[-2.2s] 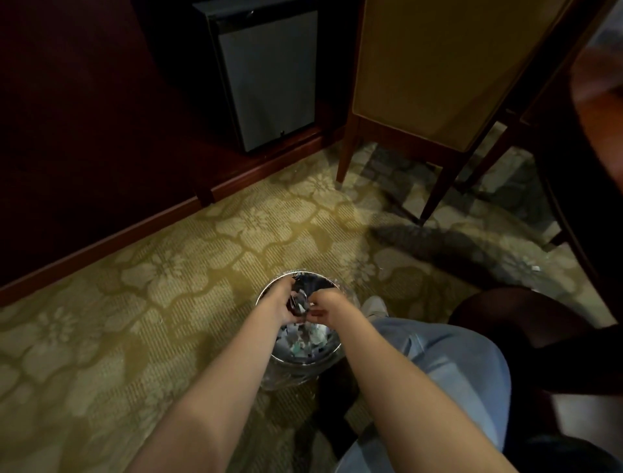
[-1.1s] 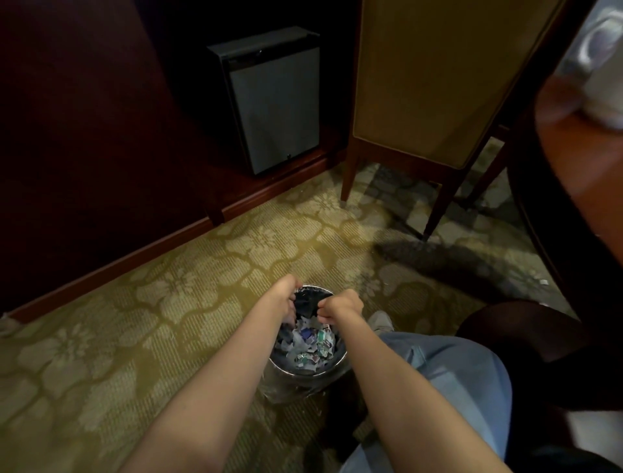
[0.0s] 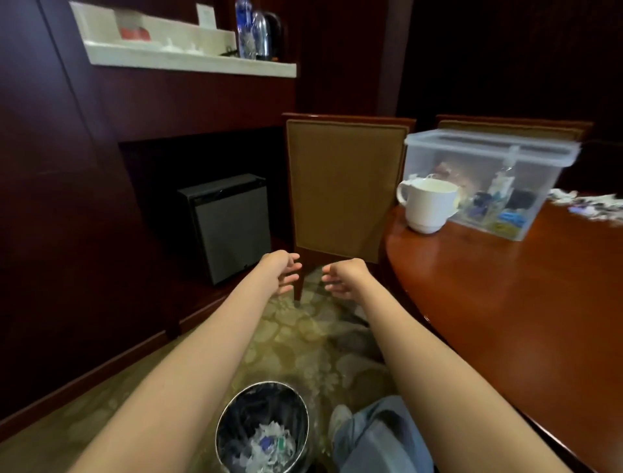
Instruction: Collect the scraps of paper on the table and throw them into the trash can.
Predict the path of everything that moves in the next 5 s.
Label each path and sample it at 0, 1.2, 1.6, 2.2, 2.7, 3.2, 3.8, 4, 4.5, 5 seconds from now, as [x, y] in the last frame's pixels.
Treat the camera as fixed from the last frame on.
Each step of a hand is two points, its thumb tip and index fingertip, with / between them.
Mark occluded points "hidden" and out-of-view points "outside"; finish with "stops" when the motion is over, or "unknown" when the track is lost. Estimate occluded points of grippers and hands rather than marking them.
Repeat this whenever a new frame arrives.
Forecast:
left hand: [289, 268]/[303, 259] outside outside outside outside outside outside outside outside outside
right hand: [331, 271]/[322, 273] outside outside outside outside outside outside outside outside outside

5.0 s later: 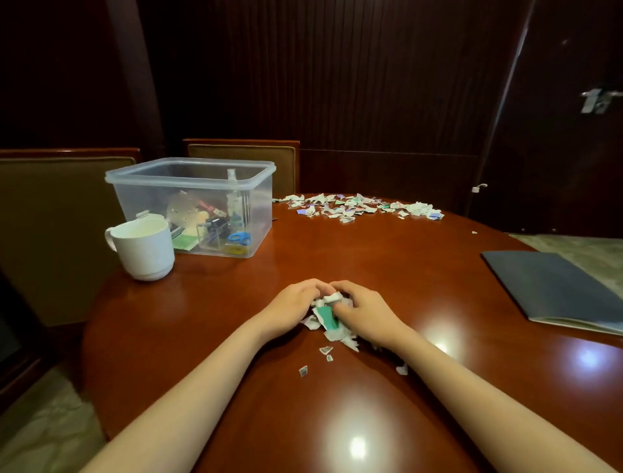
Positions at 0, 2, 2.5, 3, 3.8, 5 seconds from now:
handful of white and green paper scraps: [329, 315] hidden [138, 265] outside outside outside

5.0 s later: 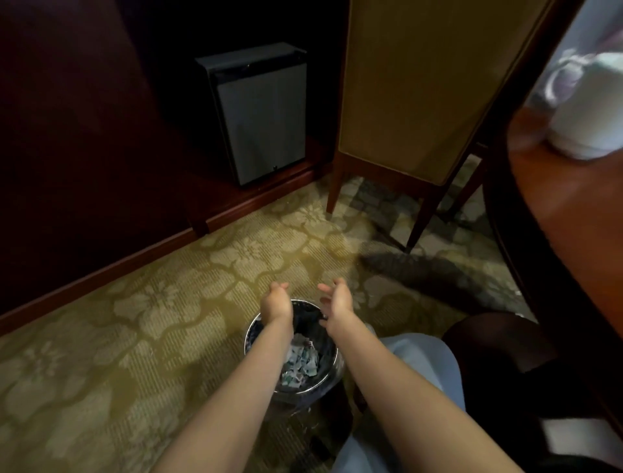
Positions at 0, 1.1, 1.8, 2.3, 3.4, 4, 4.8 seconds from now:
left hand: [271, 286]/[290, 284] [472, 150]/[518, 140] outside outside outside outside outside
right hand: [331, 279]/[315, 286] [619, 138]/[538, 140] outside outside outside outside outside

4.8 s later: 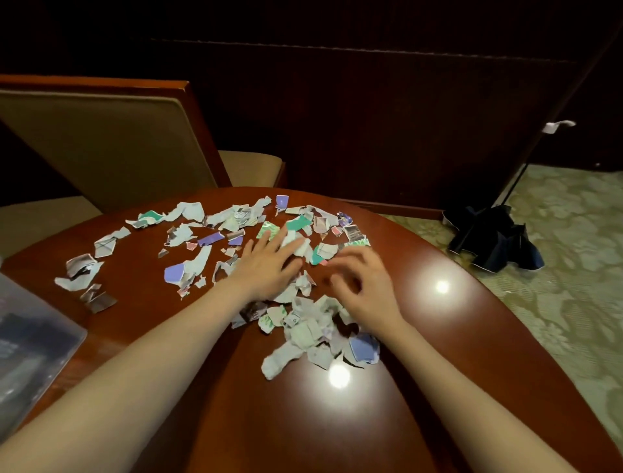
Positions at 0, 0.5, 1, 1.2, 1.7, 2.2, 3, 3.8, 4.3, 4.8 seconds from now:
large bunch of white and purple paper scraps: [292, 288] [284, 344] [291, 338] [287, 345] [284, 338] [276, 328] [266, 346] [234, 400] [246, 390] [211, 428]
left hand: [300, 255]/[304, 232] [278, 266]/[292, 245] [276, 236]/[284, 219] [270, 288]/[289, 276] [182, 212]/[166, 200] [200, 243]/[212, 228] [168, 282]/[185, 264] [163, 304]/[181, 280] [186, 336]/[204, 309] [174, 366]/[205, 338]
right hand: [330, 272]/[323, 261] [299, 216]/[301, 195] [301, 222]/[287, 226] [271, 213]/[263, 206] [262, 205]/[257, 198] [215, 208]/[219, 195] [181, 306]/[166, 284] [178, 343]/[175, 328] [300, 306]/[304, 284] [179, 395]/[189, 350]

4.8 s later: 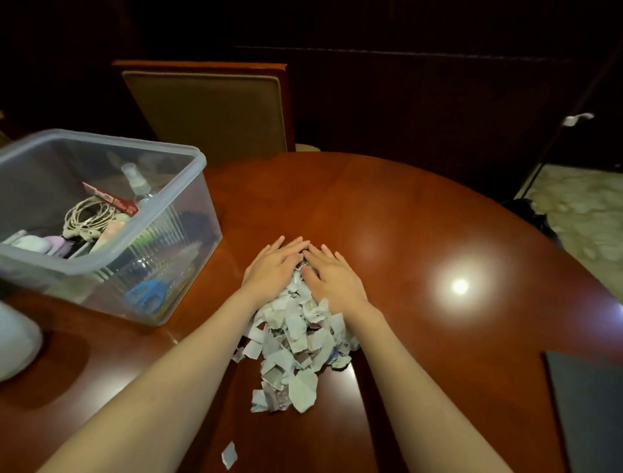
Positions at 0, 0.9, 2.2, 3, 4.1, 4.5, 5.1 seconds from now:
large bunch of white and purple paper scraps: [297, 327] [291, 345] [257, 405] [219, 452] [202, 372] [84, 373] outside
left hand: [296, 249]/[312, 236] [253, 343]/[273, 315] [194, 430]/[225, 398] outside outside outside outside
right hand: [304, 264]/[302, 243] [270, 325]/[259, 329] outside/[215, 397] outside outside outside outside

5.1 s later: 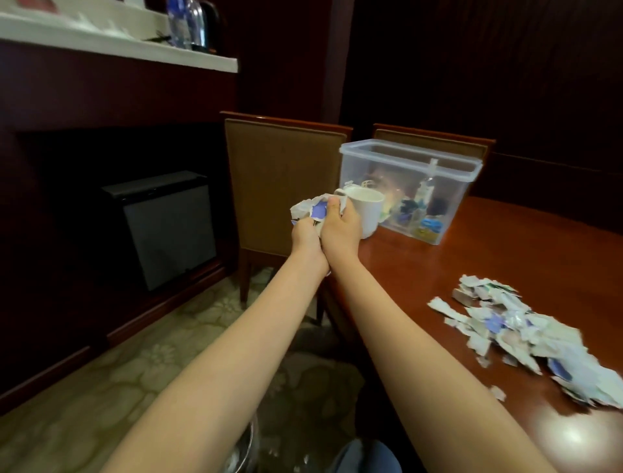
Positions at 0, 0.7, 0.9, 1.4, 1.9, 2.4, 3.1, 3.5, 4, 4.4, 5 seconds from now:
large bunch of white and purple paper scraps: [318, 212] [205, 322] [199, 346] [201, 395] [208, 462] [208, 462] [208, 462] hidden hidden hidden hidden
pile of mixed paper scraps: [521, 332] [521, 332] [521, 332] [521, 332] [521, 332] [521, 332] [521, 332] [521, 332] [521, 332] [554, 349] [558, 352]
left hand: [320, 217]/[331, 210] [193, 325]/[198, 320] [183, 345]/[189, 342] [177, 383]/[191, 377] [170, 392]/[186, 400] [183, 335]/[194, 335] [259, 241]/[277, 238] [348, 231]/[364, 227] [450, 258]/[460, 258] [523, 292]/[520, 280] [555, 297]/[554, 294]
right hand: [336, 195]/[323, 198] [203, 310]/[192, 311] [195, 332]/[185, 343] [198, 371]/[186, 375] [218, 375]/[199, 392] [237, 325]/[223, 334] [327, 237]/[306, 242] [451, 230]/[419, 230] [609, 282]/[559, 273] outside/[604, 315] [559, 308]/[555, 295]

